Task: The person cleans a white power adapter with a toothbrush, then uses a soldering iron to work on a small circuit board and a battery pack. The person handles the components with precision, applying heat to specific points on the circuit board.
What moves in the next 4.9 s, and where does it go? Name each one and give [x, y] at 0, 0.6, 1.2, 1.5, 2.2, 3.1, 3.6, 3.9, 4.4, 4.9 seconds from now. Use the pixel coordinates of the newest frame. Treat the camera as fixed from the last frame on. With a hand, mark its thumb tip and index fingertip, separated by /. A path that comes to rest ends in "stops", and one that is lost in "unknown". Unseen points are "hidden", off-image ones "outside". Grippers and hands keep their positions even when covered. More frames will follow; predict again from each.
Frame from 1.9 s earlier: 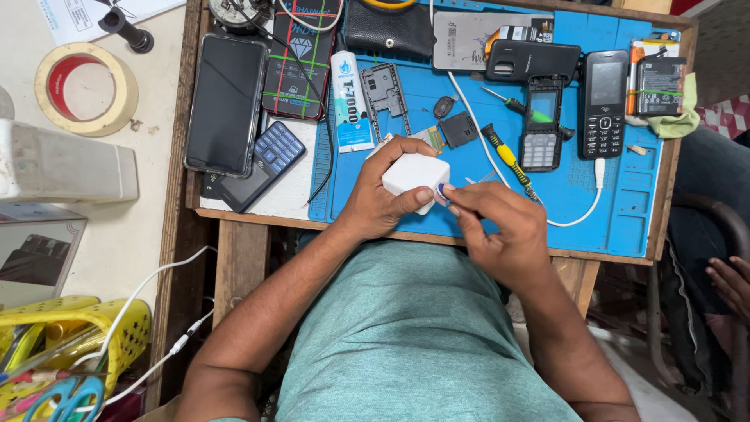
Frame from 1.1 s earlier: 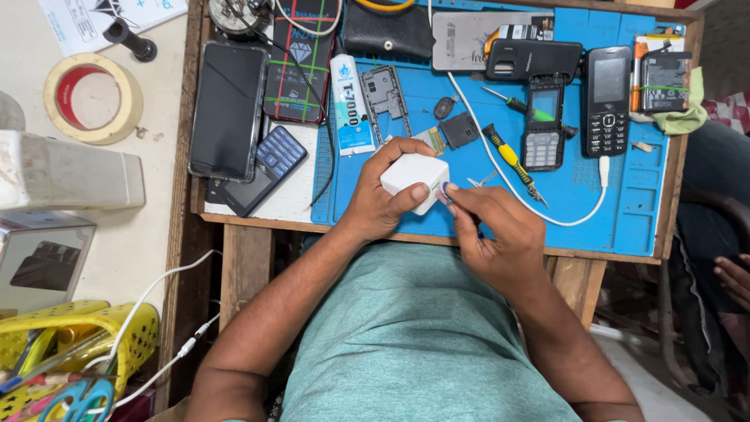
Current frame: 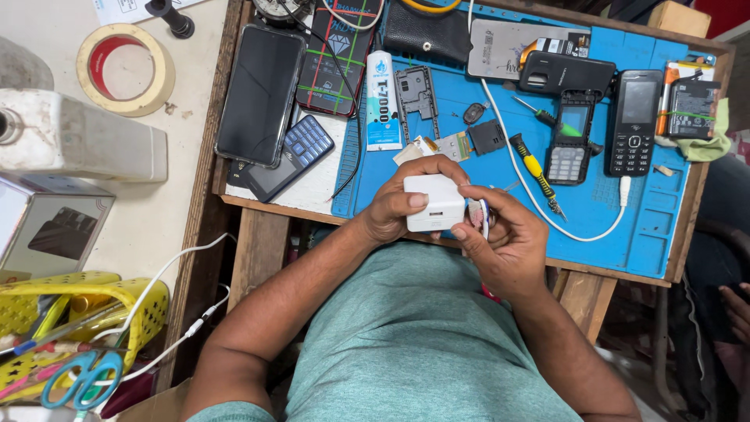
white power adapter: [434, 202] [439, 187] [444, 188] [447, 189] [448, 190] [456, 196] stops
pink and white toothbrush: [484, 237] [495, 246] [474, 207] [477, 207] [478, 212] [550, 222] [491, 205] [495, 206] [491, 207] [487, 208]
left hand: [421, 198]/[461, 185] [433, 179]/[461, 163] [441, 192]/[465, 165] [442, 202]/[468, 166] [442, 207]/[466, 167] [459, 222]/[475, 177] [458, 216]/[475, 172] [458, 206]/[476, 171] [458, 206]/[476, 171] [468, 201]/[474, 168]
right hand: [458, 227]/[465, 191] [517, 204]/[482, 178] [478, 209]/[487, 200] [477, 213]/[487, 205] [478, 219]/[486, 212] [510, 211]/[501, 206] [497, 214]/[504, 206] [499, 215]/[506, 207] [491, 218]/[496, 207] [490, 215]/[491, 209]

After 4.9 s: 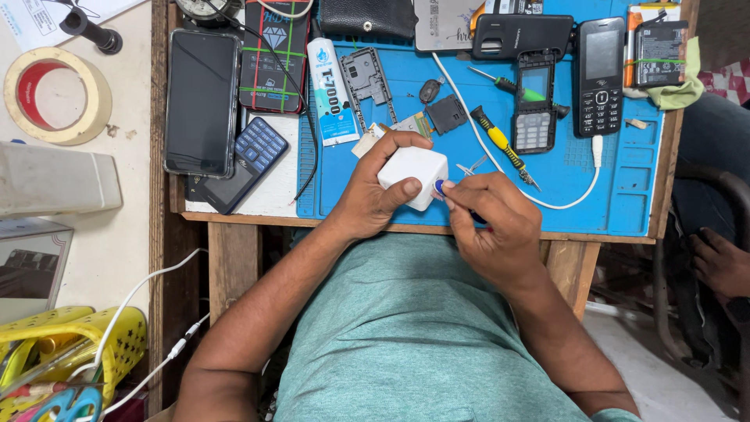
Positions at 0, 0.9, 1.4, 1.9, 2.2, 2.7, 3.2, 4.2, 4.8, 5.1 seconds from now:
white power adapter: [412, 176] [414, 175] [411, 175] [412, 175] [411, 176] [412, 174] [416, 178] [447, 189] [408, 214] [403, 223]
pink and white toothbrush: [443, 189] [475, 218] [475, 208] [474, 218] [475, 216] [478, 211] [486, 188] [503, 227] [456, 237] [458, 236]
left hand: [420, 185]/[428, 148] [417, 183]/[428, 152] [416, 180]/[426, 150] [415, 181]/[425, 150] [411, 178]/[426, 150] [408, 167]/[429, 149] [387, 159]/[430, 153] [396, 204]/[440, 135] [415, 247]/[416, 163] [402, 262]/[410, 203]
right hand: [448, 195]/[446, 189] [446, 197]/[443, 189] [451, 189]/[450, 182] [447, 198]/[444, 188] [445, 196]/[445, 187] [450, 193]/[451, 182] [485, 188]/[484, 160] [433, 217]/[476, 188] [428, 228]/[423, 178] [405, 229]/[420, 192]

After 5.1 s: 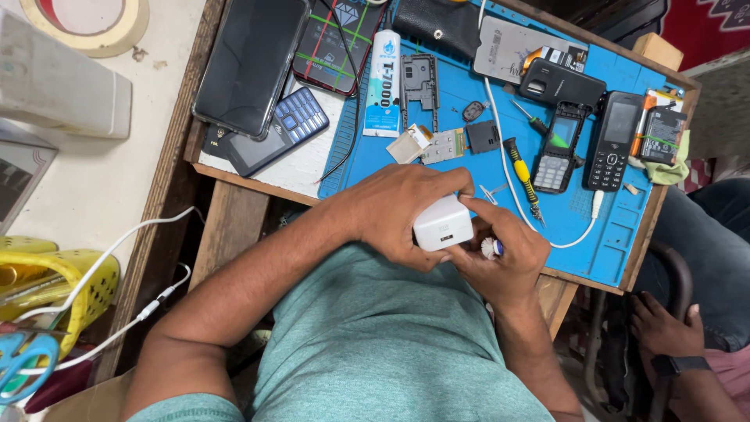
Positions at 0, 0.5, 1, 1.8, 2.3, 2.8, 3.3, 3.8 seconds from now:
white power adapter: [443, 223] [442, 222] [448, 223] [449, 222] [451, 224] [448, 222] [449, 223] [459, 190]
pink and white toothbrush: [493, 247] [491, 246] [491, 244] [496, 245] [494, 247] [489, 245] [489, 247] [571, 256]
left hand: [436, 260]/[459, 206] [439, 258]/[461, 219] [453, 263]/[466, 213] [457, 261]/[474, 213] [452, 259]/[478, 207] [449, 254]/[479, 207] [447, 253]/[480, 208] [432, 214]/[461, 191]
right hand: [438, 229]/[467, 198] [430, 231]/[466, 200] [432, 237]/[473, 200] [435, 239]/[475, 201] [433, 238]/[474, 203] [434, 236]/[472, 202] [433, 240]/[473, 202] [497, 292]/[554, 190]

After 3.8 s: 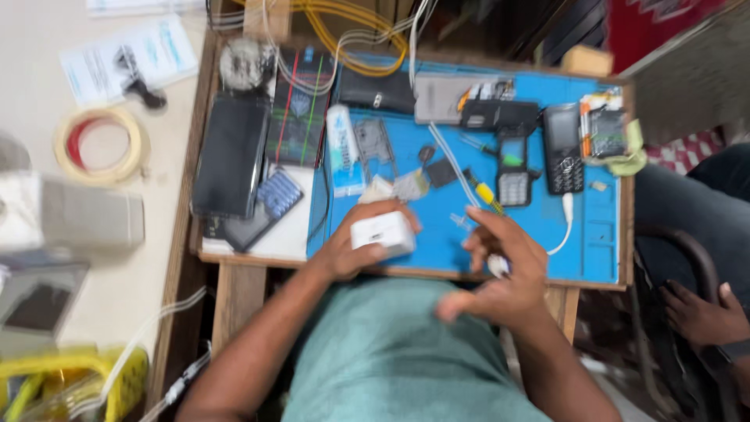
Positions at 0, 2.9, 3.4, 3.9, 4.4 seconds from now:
white power adapter: [382, 234] hidden [55, 169] stops
pink and white toothbrush: [499, 266] [600, 225] [592, 221] [594, 225] hidden
white screen protector packet with diamond logo: [129, 59] [129, 59] [129, 59] [129, 59] [59, 57]
right hand: [446, 312]/[474, 215] [604, 192]/[624, 173] [587, 206]/[596, 209] [571, 211]/[591, 192] [562, 200]/[581, 177]

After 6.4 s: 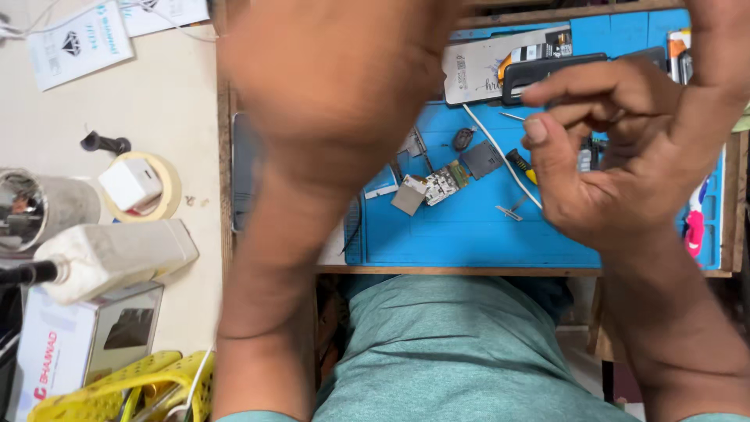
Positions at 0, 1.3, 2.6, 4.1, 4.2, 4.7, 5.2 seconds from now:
yellow soldering iron: hidden [585, 206] [541, 217] [529, 219] [531, 220] [524, 220] [524, 224]
left hand: [423, 24]/outside [438, 277]/[425, 254] [445, 197]/[435, 155] [444, 198]/[434, 165] stops
right hand: [548, 134]/[603, 67] [628, 223]/[601, 210] [525, 212]/[544, 199] [511, 209]/[521, 200] [511, 211]/[521, 201] [508, 212]/[515, 203] [506, 213]/[514, 205]

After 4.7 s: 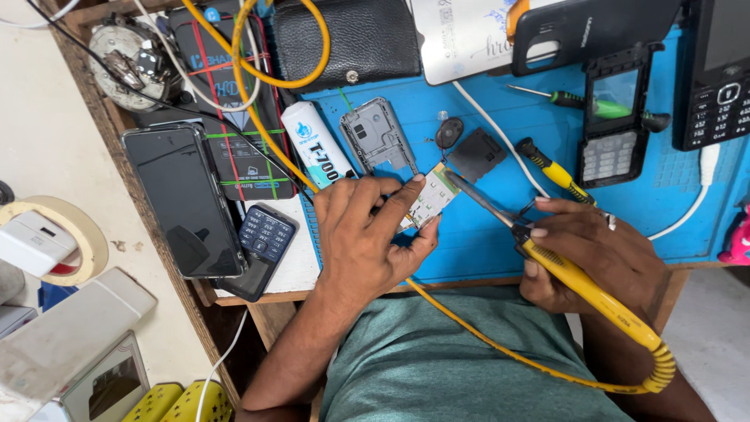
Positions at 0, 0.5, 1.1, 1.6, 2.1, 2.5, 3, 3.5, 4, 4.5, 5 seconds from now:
yellow soldering iron: [555, 263] [555, 268] [553, 264] [554, 268] [551, 267] [550, 265] [558, 271] [563, 275] [561, 283] [563, 282] [557, 281]
right hand: [531, 245]/[542, 235] [529, 246]/[541, 237] [527, 243]/[539, 235] [531, 246]/[543, 237] [524, 242]/[536, 235] [525, 243]/[536, 235] [531, 245]/[541, 240] [531, 253]/[543, 245] [532, 262]/[543, 251] [533, 259]/[544, 249] [524, 255]/[533, 251]

